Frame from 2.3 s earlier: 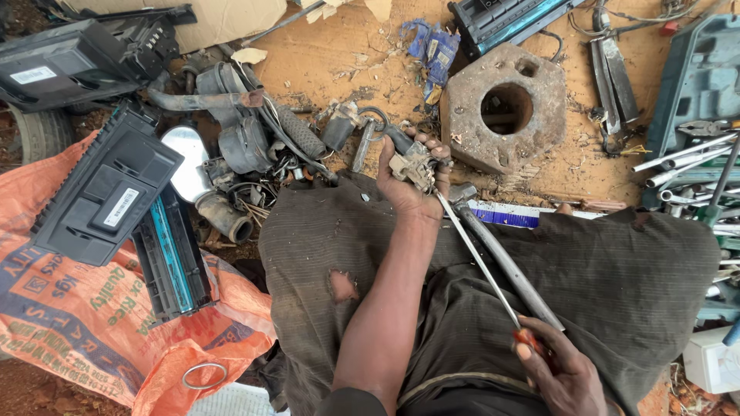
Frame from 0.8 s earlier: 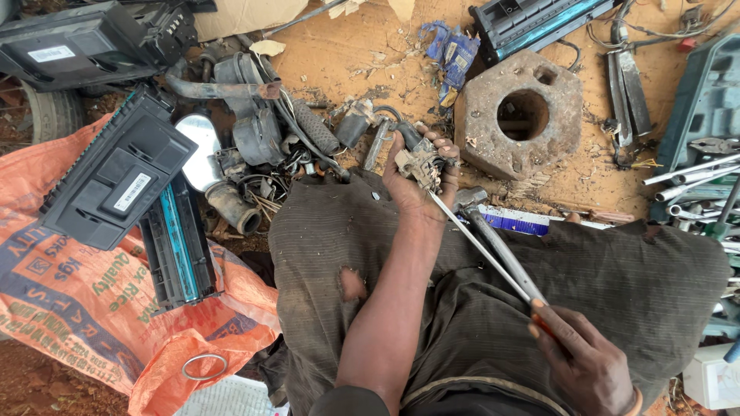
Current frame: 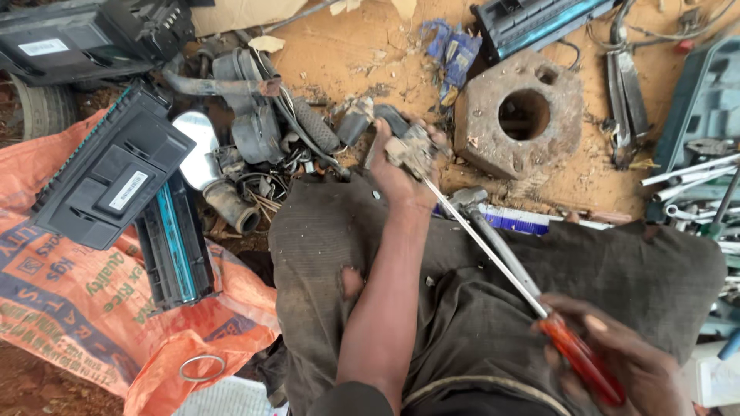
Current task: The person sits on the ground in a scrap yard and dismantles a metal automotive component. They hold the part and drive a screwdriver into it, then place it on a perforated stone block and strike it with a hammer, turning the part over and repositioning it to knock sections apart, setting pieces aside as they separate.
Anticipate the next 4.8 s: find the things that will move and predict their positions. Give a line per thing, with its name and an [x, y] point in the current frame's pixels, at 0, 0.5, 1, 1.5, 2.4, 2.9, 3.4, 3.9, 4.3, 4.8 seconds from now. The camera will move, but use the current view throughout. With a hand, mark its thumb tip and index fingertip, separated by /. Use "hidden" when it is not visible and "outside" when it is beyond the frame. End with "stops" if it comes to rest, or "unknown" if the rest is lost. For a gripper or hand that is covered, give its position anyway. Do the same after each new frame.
metal automotive component with dark cylinder: [408, 147] [462, 168] [461, 169] [457, 169] [461, 164] [410, 151] [344, 155] [321, 158] [344, 154] [359, 156]
long red-handled screwdriver: [524, 291] [508, 309] [513, 315] [514, 304] [517, 301] [479, 282] stops
left hand: [379, 122]/[406, 119] [434, 138]/[462, 135] [437, 140]/[465, 139] [430, 139]/[461, 137] [433, 138]/[463, 133] [374, 132]/[406, 128] [303, 145]/[330, 129] [281, 152]/[305, 135] [304, 143]/[328, 127] [324, 138]/[351, 125]
right hand: [571, 311]/[537, 299] [524, 305]/[500, 302] [498, 301]/[481, 296] [494, 285]/[496, 284] [482, 273]/[494, 254] [504, 208]/[507, 201] [420, 186]/[420, 174] [418, 187]/[401, 174] [447, 183]/[449, 164] [379, 212]/[392, 209]

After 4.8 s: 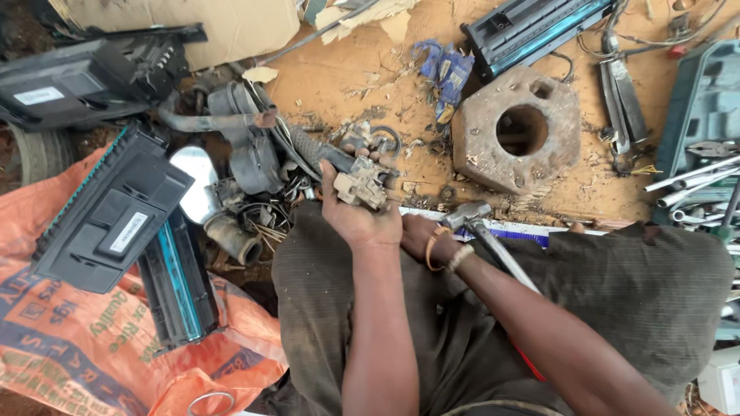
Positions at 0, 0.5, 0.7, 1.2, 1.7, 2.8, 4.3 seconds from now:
metal automotive component with dark cylinder: [358, 179] [416, 169] [419, 170] [420, 170] [421, 173] [436, 146] [557, 252]
orange woven sack: [125, 332] [125, 332] [125, 332] [125, 332] [125, 332] [125, 332] [112, 347]
left hand: [322, 164]/[349, 149] [383, 149]/[410, 143] [382, 155]/[411, 146] [382, 153]/[412, 146] [386, 153]/[417, 148] [395, 133]/[413, 131] [240, 403]/[243, 396]
right hand: [382, 230]/[394, 225] [448, 207]/[454, 193] [439, 202]/[446, 201] [438, 207]/[442, 202] [440, 208]/[444, 200] [297, 412]/[270, 360] [566, 237]/[540, 249]

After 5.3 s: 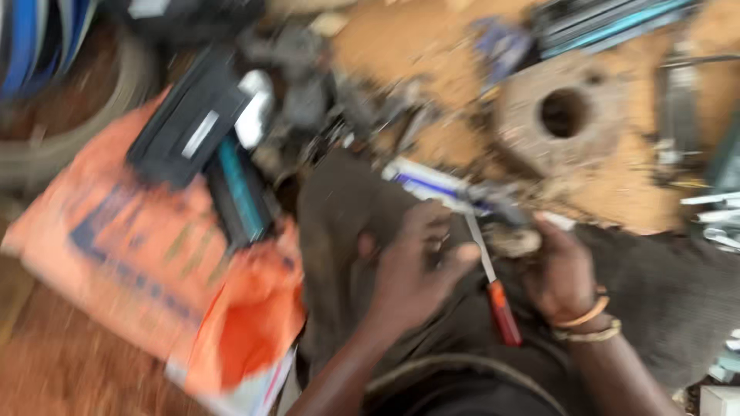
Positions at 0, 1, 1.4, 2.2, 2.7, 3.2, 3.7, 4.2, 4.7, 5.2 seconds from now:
metal automotive component with dark cylinder: [509, 228] [493, 192] [493, 192] [500, 189] [499, 188] [500, 188] [498, 183] [491, 165] [462, 163] [435, 160]
left hand: [468, 255]/[439, 216] [482, 158]/[483, 161] [483, 155]/[482, 154] [494, 153]/[487, 146] [492, 153]/[486, 146] [494, 152]/[487, 142] [492, 151]/[485, 140] [477, 136]/[472, 135] [435, 133]/[444, 132] [421, 129]/[427, 133]
right hand: [542, 210]/[514, 204] [526, 203]/[531, 198] [526, 206]/[535, 202] [533, 206]/[525, 209] [533, 207]/[530, 200] [534, 207]/[527, 207] [531, 211]/[540, 198] [489, 254]/[489, 241] [485, 287]/[498, 250] [436, 245]/[467, 190]

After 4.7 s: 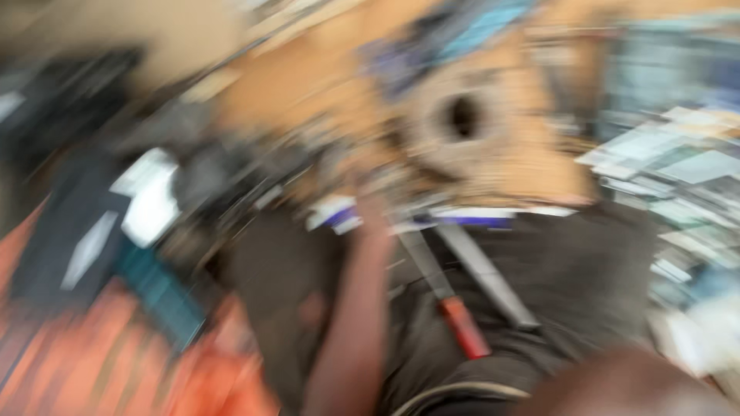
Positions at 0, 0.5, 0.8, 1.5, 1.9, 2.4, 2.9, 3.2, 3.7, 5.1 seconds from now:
metal automotive component with dark cylinder: [389, 182] [363, 187] [404, 194] [390, 181] [397, 184] [418, 190] [377, 185] [355, 173] [362, 168] [362, 167]
long red-handled screwdriver: [441, 289] [441, 289] [441, 289] [441, 289] [441, 289] [441, 289] [441, 289] [425, 267] [420, 286] [715, 243]
small round metal cap: hidden hidden [428, 200] [387, 358] hidden hidden hidden hidden hidden hidden
left hand: [354, 162]/[364, 156] [339, 162]/[347, 163] [398, 185]/[389, 166] [364, 167]/[362, 157] [365, 160]/[393, 151] [381, 171]/[410, 150] [352, 176]/[368, 174] [334, 165]/[338, 160] [341, 161]/[346, 160] [353, 165]/[338, 148]
right hand: [443, 311]/[443, 269] [384, 284]/[396, 222] [429, 210]/[427, 189] [371, 356]/[358, 328] [451, 231]/[458, 201] [412, 221]/[436, 177] [431, 267]/[452, 255] [432, 300]/[433, 273] [423, 337]/[418, 308] [624, 101]/[609, 96]

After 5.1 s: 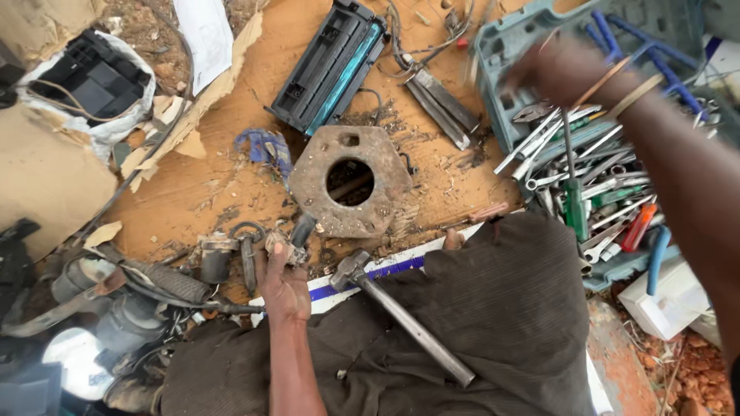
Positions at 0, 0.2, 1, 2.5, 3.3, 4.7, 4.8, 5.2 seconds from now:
metal automotive component with dark cylinder: [291, 242] [297, 243] [316, 245] [336, 215] [340, 212] [347, 205] [344, 205] [349, 202]
metal-handled hammer: [401, 315] [401, 315] [401, 315] [414, 299] [482, 209] [550, 176] [403, 209] [570, 210]
left hand: [278, 248]/[263, 231] [282, 246]/[273, 233] [303, 244]/[287, 238] [330, 208]/[311, 198] [352, 225]/[312, 200] [357, 223]/[321, 200] [358, 223]/[320, 198] [361, 219]/[325, 200]

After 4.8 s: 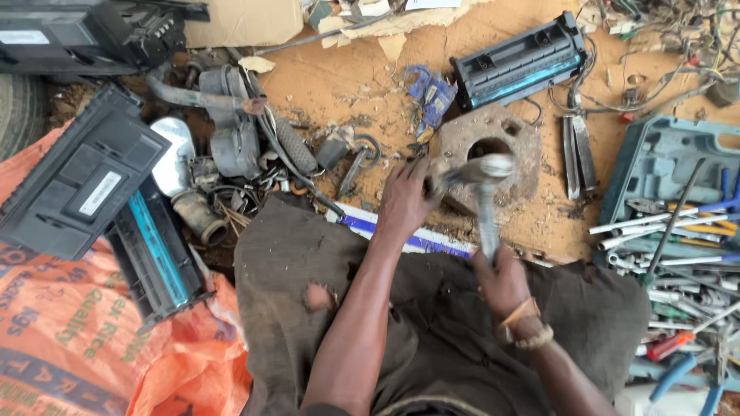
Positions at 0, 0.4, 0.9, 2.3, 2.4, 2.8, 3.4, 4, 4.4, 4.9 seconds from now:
metal automotive component with dark cylinder: [437, 179] [438, 179] [440, 180] [443, 182] [438, 184] [440, 184] [440, 183] [441, 182] [435, 181] [457, 210]
metal-handled hammer: [487, 214] [688, 287] [699, 208] [652, 218] [480, 220] [713, 270] [691, 209] [704, 247] [503, 242] [501, 261]
left hand: [437, 201]/[423, 160] [439, 200]/[419, 165] [439, 197]/[420, 160] [439, 202]/[422, 163] [438, 204]/[422, 169] [437, 208]/[418, 165] [436, 207]/[417, 167] [438, 207]/[417, 167] [434, 202]/[414, 164] [451, 213]/[457, 181]
right hand: [489, 249]/[496, 253] [679, 264]/[640, 278] [611, 261]/[602, 254] [550, 266]/[557, 240] [485, 254]/[502, 253] [635, 263]/[621, 262] [607, 256]/[602, 262] [607, 252]/[596, 251] [500, 254]/[497, 271] [468, 262]/[505, 229]

